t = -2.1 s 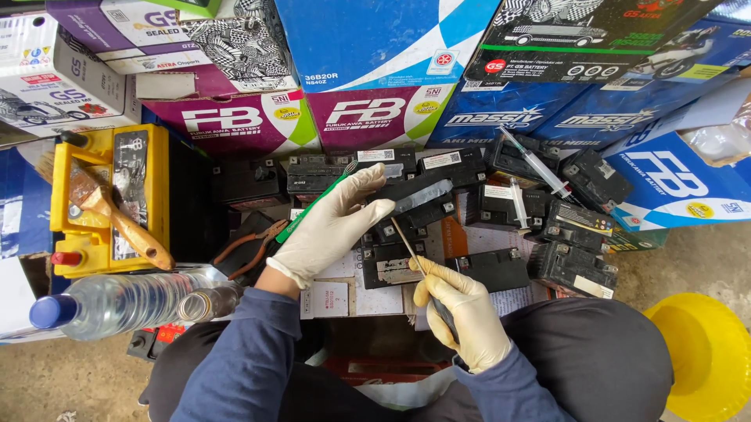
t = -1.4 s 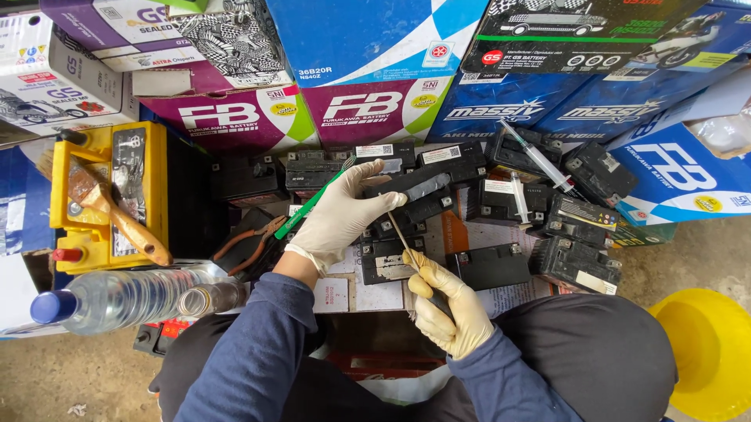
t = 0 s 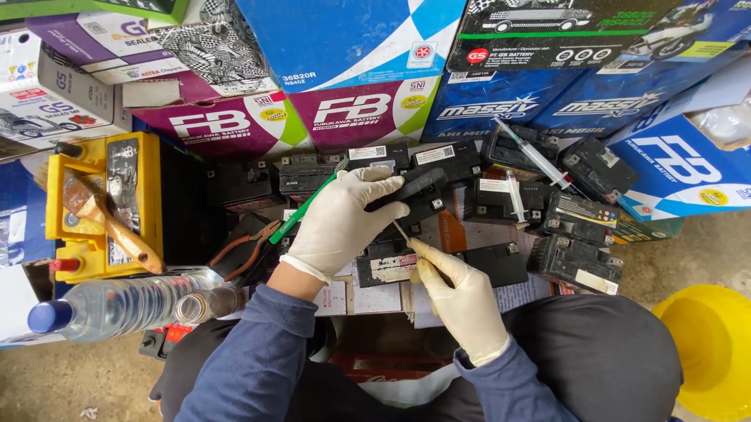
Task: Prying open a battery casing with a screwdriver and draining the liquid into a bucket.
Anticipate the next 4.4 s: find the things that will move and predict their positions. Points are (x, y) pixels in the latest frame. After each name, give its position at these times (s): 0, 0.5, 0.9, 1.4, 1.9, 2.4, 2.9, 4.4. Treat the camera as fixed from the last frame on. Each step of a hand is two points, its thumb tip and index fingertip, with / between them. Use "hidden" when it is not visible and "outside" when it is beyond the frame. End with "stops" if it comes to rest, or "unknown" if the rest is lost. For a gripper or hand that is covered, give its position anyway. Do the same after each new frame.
small black battery with red label: (405, 197) (396, 203) (396, 203) (396, 203) (396, 203) (396, 205) (397, 204) outside
screwdriver with black handle: (420, 256) (487, 197) (457, 174) (454, 170) (452, 172) (457, 180) (468, 183) (468, 183)
black battery cover strip: (411, 188) (318, 151) (310, 168) (306, 164) (305, 167) (304, 171) (304, 171) hidden
left hand: (404, 209)/(402, 181) (318, 172)/(308, 151) (307, 181)/(300, 165) (301, 178)/(294, 164) (317, 206)/(326, 145) (396, 253)/(346, 165) (413, 240)/(377, 186) outside
right hand: (422, 265)/(411, 241) (496, 223)/(489, 198) (453, 179)/(449, 160) (444, 184)/(452, 164) (442, 188)/(449, 169) (442, 199)/(442, 183) (443, 228)/(442, 207) outside

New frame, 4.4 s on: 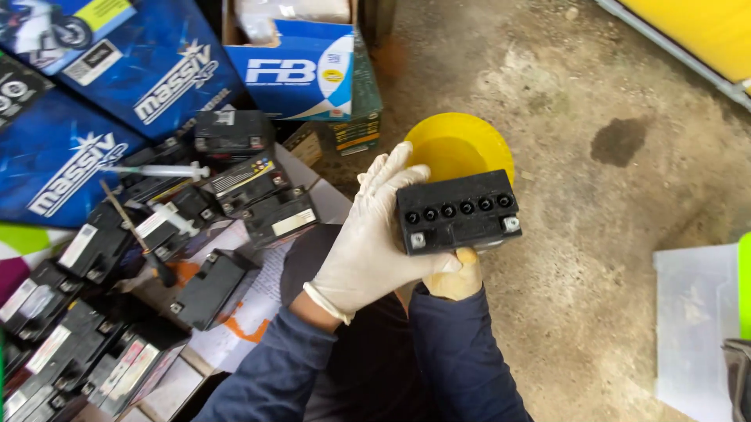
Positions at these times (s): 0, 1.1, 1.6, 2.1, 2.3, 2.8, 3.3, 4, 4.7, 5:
small black battery with red label: (458, 212) (465, 138) (457, 145) (448, 162) (458, 163) (483, 133) (482, 141) (459, 152) (485, 134) (468, 130)
left hand: (458, 269)/(426, 177) (434, 207)/(408, 164) (426, 209)/(403, 160) (454, 195)/(438, 121) (471, 191)/(458, 139) (476, 167)/(457, 113) (480, 171)/(462, 113) (488, 163)/(470, 118) (484, 167)/(459, 114) (474, 157)/(464, 113)
right hand: (462, 239)/(441, 185) (450, 169)/(479, 121) (447, 173)/(469, 121) (461, 186)/(446, 120) (473, 187)/(451, 108) (556, 114)/(636, 7) (530, 35)/outside (454, 97)/(508, 31) (547, 53)/outside (443, 110)/(507, 52)

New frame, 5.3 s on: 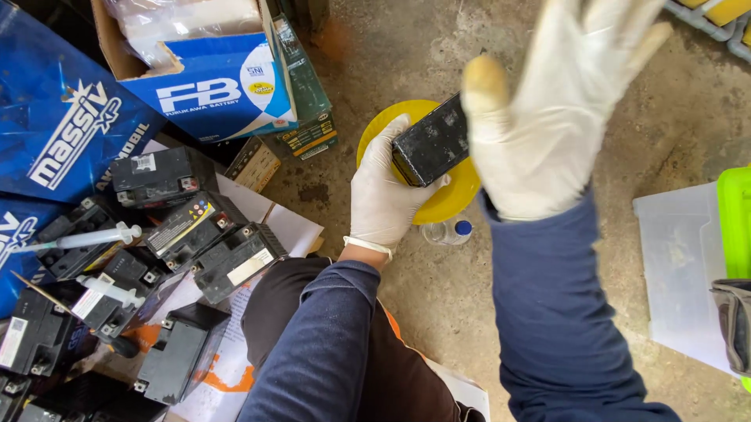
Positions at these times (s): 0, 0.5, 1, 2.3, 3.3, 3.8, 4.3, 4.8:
small black battery with red label: (435, 141) (418, 153) (415, 163) (453, 135) (403, 110) (398, 115) (400, 120) (405, 135)
left hand: (443, 177)/(404, 121) (442, 178)/(402, 123) (447, 181)/(414, 122) (454, 181)/(417, 118) (432, 138)/(366, 107) (424, 135)/(366, 120) (427, 121)/(381, 125) (432, 138)/(385, 137)
right hand: (462, 81)/outside (410, 56)/outside (403, 65)/outside (534, 90)/(463, 98) (684, 118)/(701, 49) (605, 96)/(636, 55) (496, 149)/(527, 130) (469, 146)/(497, 100)

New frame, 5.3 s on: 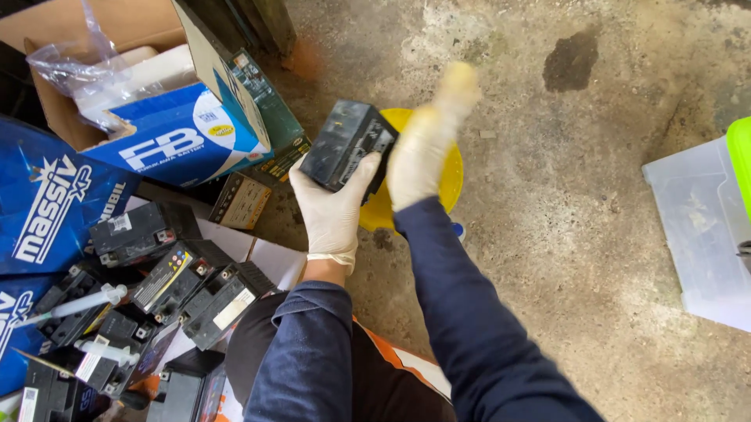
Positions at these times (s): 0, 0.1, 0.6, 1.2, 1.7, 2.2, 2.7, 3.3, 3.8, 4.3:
small black battery with red label: (350, 147) (345, 144) (359, 145) (368, 148) (377, 155) (384, 153) (394, 162) (398, 154) (403, 143) (414, 144)
left hand: (370, 158)/(323, 153) (374, 160)/(320, 151) (383, 166)/(329, 143) (392, 182)/(338, 139) (402, 185)/(351, 140) (407, 186)/(358, 144) (411, 186)/(359, 121) (269, 143)/(277, 128) (271, 138)/(261, 126) (263, 138)/(266, 136)
right hand: (457, 110)/(473, 73) (431, 93)/(445, 61) (486, 72)/(480, 22) (531, 29)/(445, 9) (537, 51)/(448, 17) (489, 108)/(387, 85) (412, 140)/(410, 112) (405, 136)/(424, 109) (411, 129)/(433, 99) (430, 124)/(446, 97)

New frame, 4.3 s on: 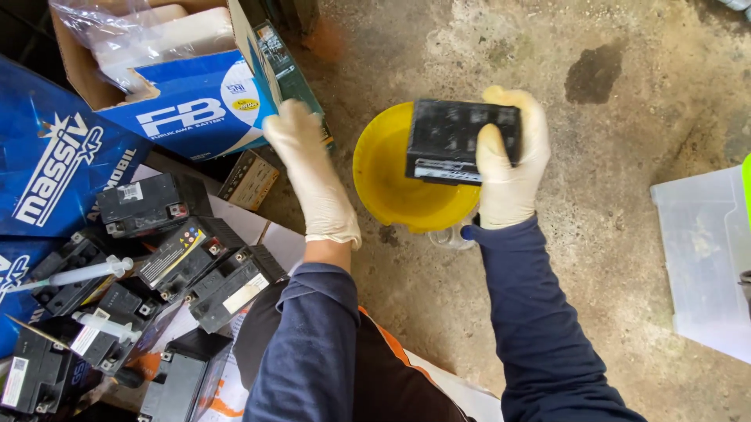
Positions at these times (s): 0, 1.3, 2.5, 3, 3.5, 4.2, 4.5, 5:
small black battery with red label: (462, 142) (387, 175) (413, 177) (406, 169) (370, 163) (384, 165) (379, 158) (387, 164)
left hand: (298, 119)/(298, 117) (386, 126)/(391, 141) (416, 149)/(396, 162) (406, 142)/(384, 156) (395, 141)/(343, 150) (397, 141)/(357, 148) (399, 147)/(351, 142) (410, 145)/(366, 146)
right hand: (485, 123)/(503, 97) (364, 204)/(383, 165) (551, 163)/(553, 130) (540, 159)/(553, 131) (504, 222)/(521, 207) (466, 219)/(485, 190) (449, 222)/(476, 191) (435, 201)/(414, 187)

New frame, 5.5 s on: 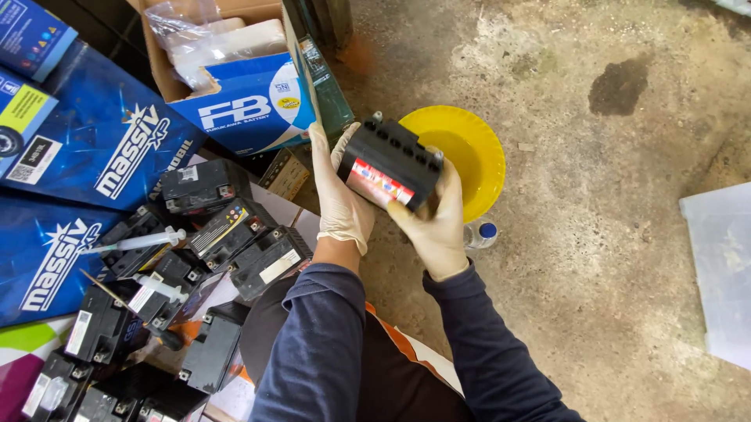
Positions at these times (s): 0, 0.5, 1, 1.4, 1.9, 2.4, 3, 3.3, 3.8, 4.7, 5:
small black battery with red label: (391, 165) (378, 183) (374, 151) (371, 146) (388, 152) (378, 146) (357, 135) (350, 150) (361, 139) (354, 139) (345, 147)
left hand: (313, 127)/(361, 124) (314, 130)/(350, 128) (410, 154)/(360, 144) (408, 155)/(349, 134) (411, 178)/(365, 140) (405, 167)/(355, 135) (384, 146)/(323, 123) (386, 145)/(330, 131) (385, 145)/(330, 128) (388, 144)/(328, 126) (378, 131)/(328, 130)
right hand: (387, 203)/(434, 154) (367, 221)/(413, 173) (393, 172)/(383, 163) (533, 161)/(525, 142) (566, 104)/(545, 59) (592, 97)/(586, 64) (487, 176)/(498, 157) (470, 174)/(508, 151) (433, 183)/(439, 157) (453, 186)/(468, 160) (453, 188)/(466, 161)

